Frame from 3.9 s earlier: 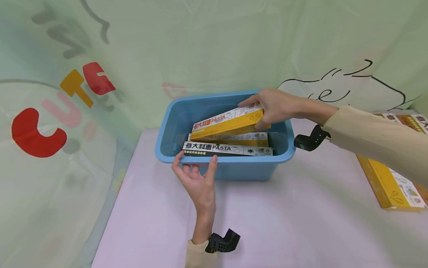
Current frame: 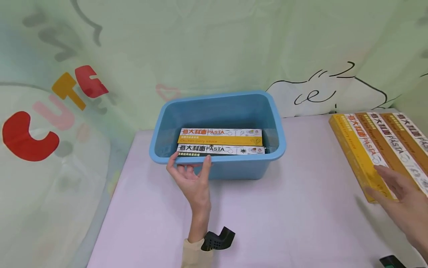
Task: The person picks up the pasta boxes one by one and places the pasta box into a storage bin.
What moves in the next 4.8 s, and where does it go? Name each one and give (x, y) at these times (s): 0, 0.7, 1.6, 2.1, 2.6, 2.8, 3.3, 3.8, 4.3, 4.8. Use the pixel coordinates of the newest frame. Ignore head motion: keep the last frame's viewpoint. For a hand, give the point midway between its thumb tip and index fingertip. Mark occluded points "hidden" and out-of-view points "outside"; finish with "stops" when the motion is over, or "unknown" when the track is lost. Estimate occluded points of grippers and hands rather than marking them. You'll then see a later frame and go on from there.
yellow pasta box: (364, 153) (364, 153) (360, 154) (357, 152) (355, 153) (355, 154) (347, 143) (287, 98) (237, 118) (222, 137)
right hand: (386, 177) (409, 184) (386, 187) (381, 179) (385, 182) (387, 184) (381, 169) (328, 125) (278, 124) (257, 135)

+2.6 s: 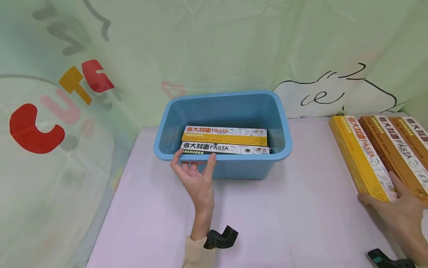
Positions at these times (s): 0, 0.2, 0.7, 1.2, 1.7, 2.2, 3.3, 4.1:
yellow pasta box: (362, 156) (362, 157) (354, 146) (295, 99) (244, 117) (227, 136) (222, 139) (224, 144)
right hand: (391, 187) (393, 189) (387, 174) (336, 127) (285, 125) (263, 135) (256, 138) (257, 124)

